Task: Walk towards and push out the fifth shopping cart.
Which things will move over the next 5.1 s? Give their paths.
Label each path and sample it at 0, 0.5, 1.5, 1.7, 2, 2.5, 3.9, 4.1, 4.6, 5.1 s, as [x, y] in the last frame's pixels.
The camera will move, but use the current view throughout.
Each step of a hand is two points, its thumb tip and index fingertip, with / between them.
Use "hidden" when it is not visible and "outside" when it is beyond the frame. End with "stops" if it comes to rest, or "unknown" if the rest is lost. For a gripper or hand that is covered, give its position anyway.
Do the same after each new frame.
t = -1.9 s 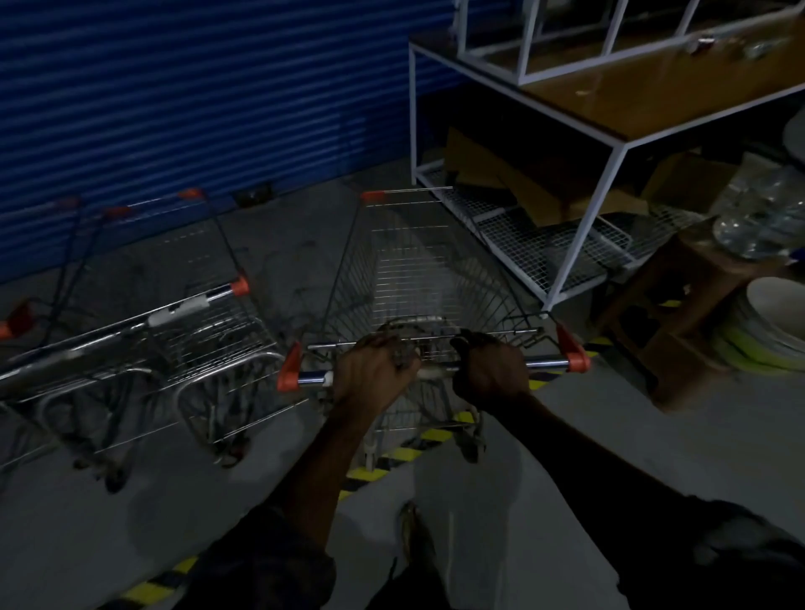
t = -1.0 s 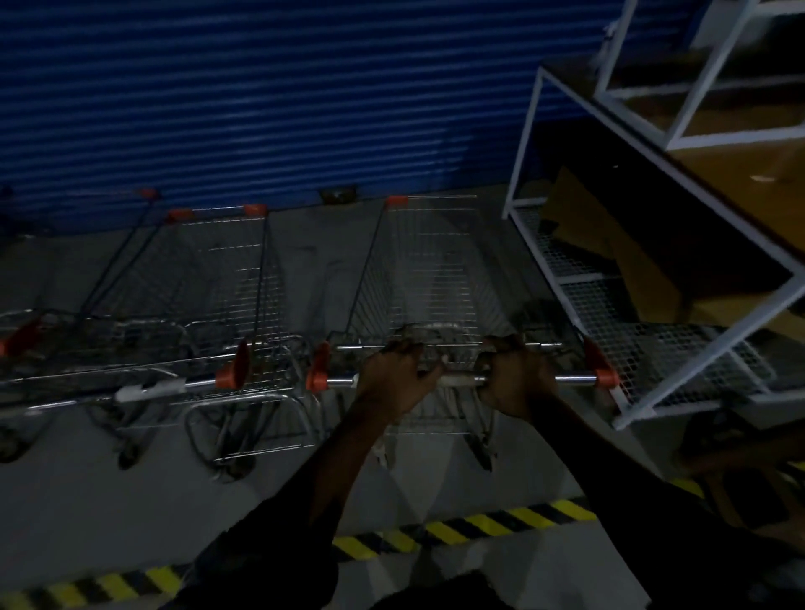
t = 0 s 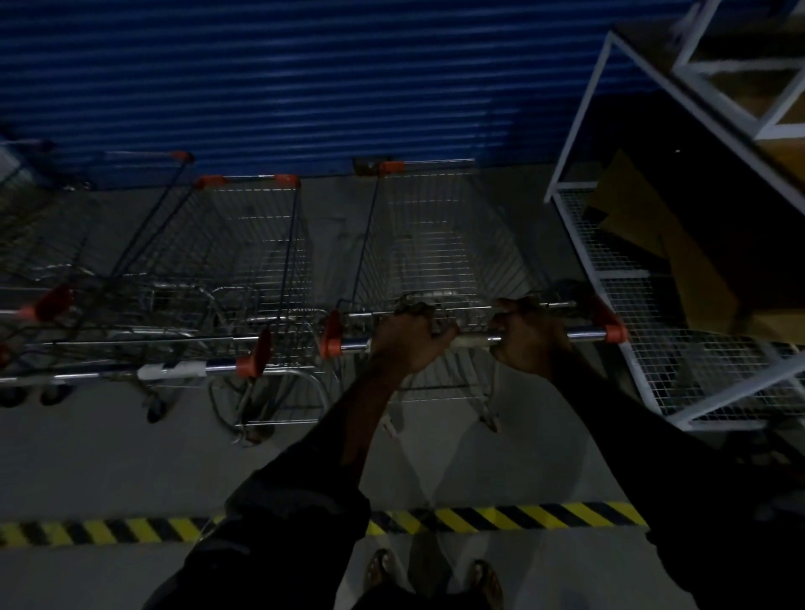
wire shopping cart with orange trim: [226, 279] [226, 279] [231, 282] [233, 280] [242, 279] [262, 273] [270, 266] stops
left hand: [454, 325]/[431, 313] [454, 330]/[435, 314] [127, 381]/[128, 359] [116, 387]/[121, 359] [136, 375]/[150, 357] [158, 361]/[175, 347] [170, 359]/[189, 342] [170, 359]/[190, 339] [175, 353]/[199, 337] [172, 356]/[181, 330]
right hand: [495, 351]/[498, 343] [503, 362]/[502, 352] [171, 410]/[180, 364] [157, 381]/[192, 364] [177, 363]/[208, 349] [202, 357]/[245, 340] [228, 363]/[259, 341] [283, 364]/[305, 324] [286, 359]/[311, 324] [248, 359]/[276, 324]

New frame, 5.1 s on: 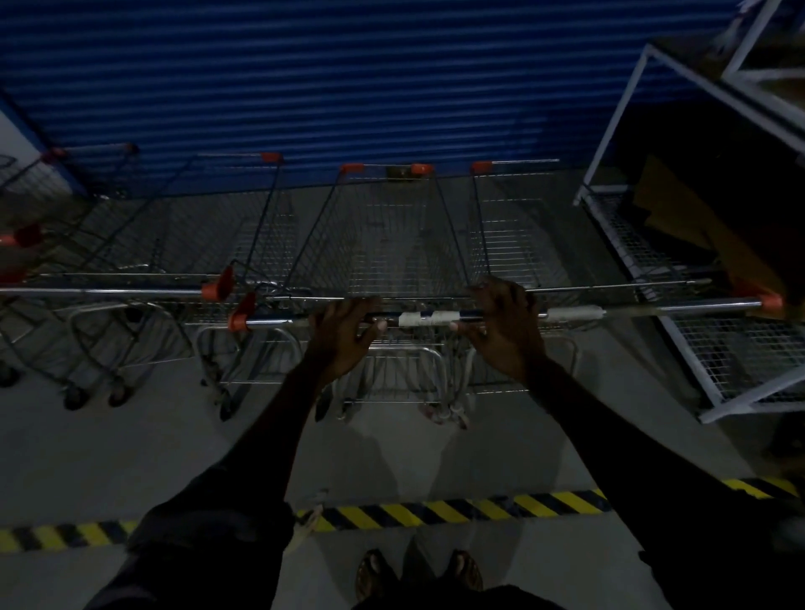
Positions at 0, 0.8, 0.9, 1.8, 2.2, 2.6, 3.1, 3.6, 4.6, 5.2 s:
wire shopping cart with orange trim: [380, 255] [406, 252] stops
wire shopping cart with orange trim: [195, 236] [195, 236] [195, 236] [195, 236] [195, 236] [195, 236] [197, 236] [193, 251] [215, 255] [219, 256]
left hand: [381, 323]/[376, 301] [249, 350]/[252, 320] [233, 351]/[238, 319] [116, 357]/[116, 320] [81, 328]/[85, 293] [90, 328]/[93, 284] [96, 332]/[106, 286] [84, 322]/[114, 309] [106, 325]/[132, 312] [101, 328]/[131, 314]
right hand: [454, 322]/[469, 293] [305, 328]/[326, 322] [289, 334]/[310, 325] [148, 348]/[176, 321] [103, 326]/[128, 293] [117, 331]/[131, 286] [151, 339]/[162, 301] [170, 332]/[169, 322] [184, 339]/[181, 324] [184, 339]/[188, 322]

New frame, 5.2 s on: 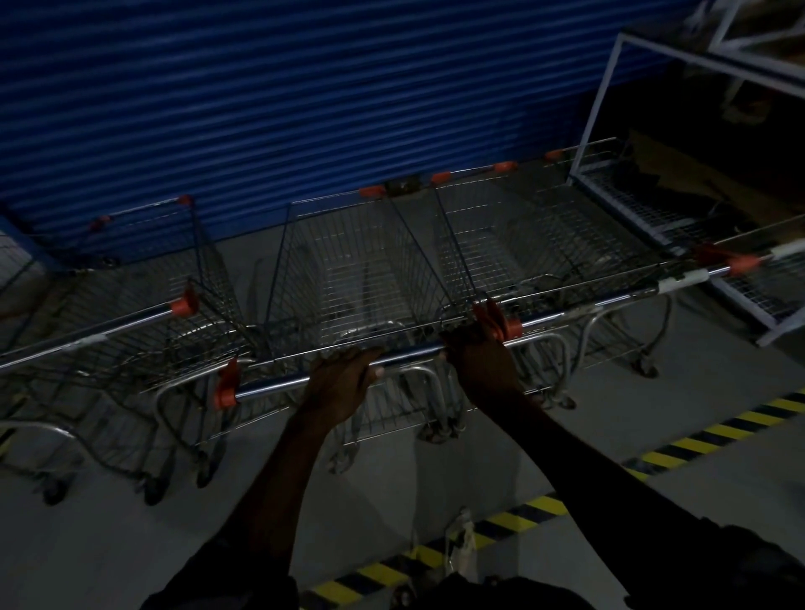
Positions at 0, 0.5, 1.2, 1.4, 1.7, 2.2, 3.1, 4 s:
wire shopping cart with orange trim: [136, 280] [136, 280] [136, 280] [136, 280] [136, 280] [136, 280] [131, 292] [155, 309]
left hand: [379, 367]/[379, 350] [372, 377]/[373, 342] [265, 439]/[256, 390] [192, 459]/[186, 412] [112, 460]/[95, 417] [73, 397]/[56, 363] [60, 360]/[61, 344] [54, 407]/[64, 389]
right hand: [451, 359]/[447, 341] [449, 360]/[448, 341] [338, 408]/[331, 378] [274, 430]/[266, 399] [194, 440]/[179, 405] [137, 374]/[122, 349] [98, 346]/[106, 326] [70, 400]/[133, 379]

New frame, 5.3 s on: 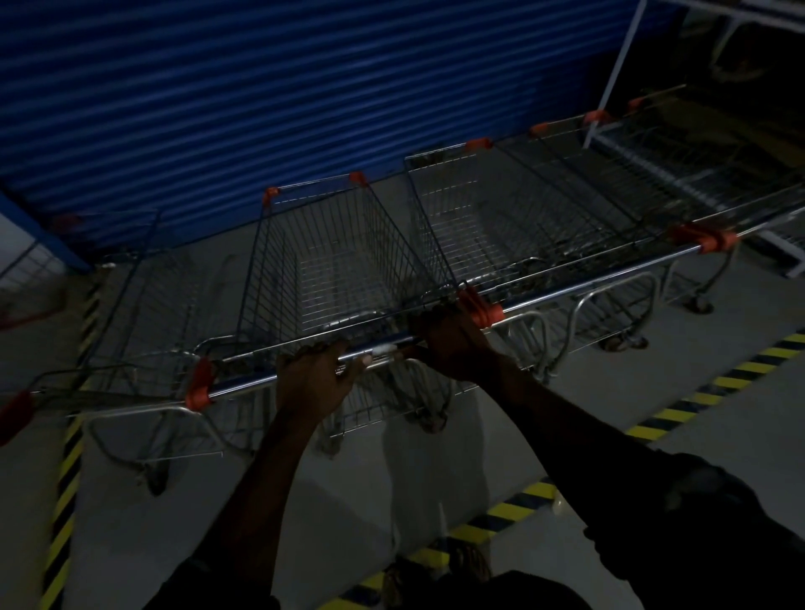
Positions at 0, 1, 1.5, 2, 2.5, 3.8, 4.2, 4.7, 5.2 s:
wire shopping cart with orange trim: [63, 308] [63, 308] [63, 308] [63, 308] [63, 308] [70, 329] [91, 326] [98, 335] [105, 343]
left hand: [366, 356]/[345, 348] [309, 378]/[298, 345] [90, 462]/[83, 414] outside outside outside [6, 479]/[1, 425] [24, 485]/[21, 442] [47, 463]/[62, 437]
right hand: [401, 343]/[415, 324] [345, 361]/[354, 336] [193, 441]/[202, 409] [79, 458]/[79, 424] outside [56, 427]/[60, 421] [101, 397]/[120, 384] [117, 451]/[115, 408] [162, 421]/[160, 372]

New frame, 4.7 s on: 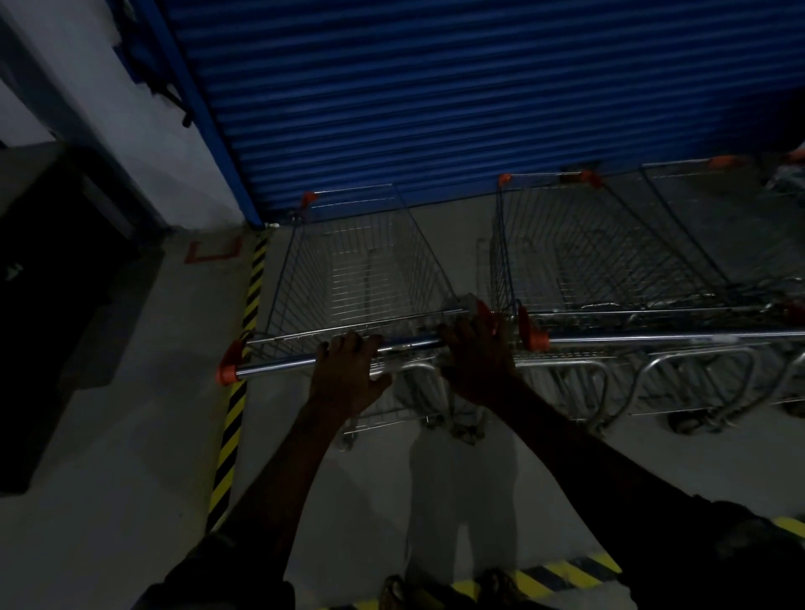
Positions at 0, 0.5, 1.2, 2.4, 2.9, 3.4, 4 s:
wire shopping cart with orange trim: [355, 277] [360, 284] [372, 294] [378, 293] [401, 287] [380, 298] [381, 300]
left hand: [393, 381]/[377, 346] [416, 368]/[410, 350] [422, 384]/[422, 365] [433, 390]/[421, 372] [434, 389]/[429, 364] [433, 410]/[430, 375] [454, 411]/[439, 371]
right hand: [447, 374]/[449, 337] [492, 358]/[494, 314] [502, 373]/[503, 323] [514, 383]/[519, 363] [520, 393]/[531, 362] [529, 408]/[532, 366] [534, 395]/[523, 351]

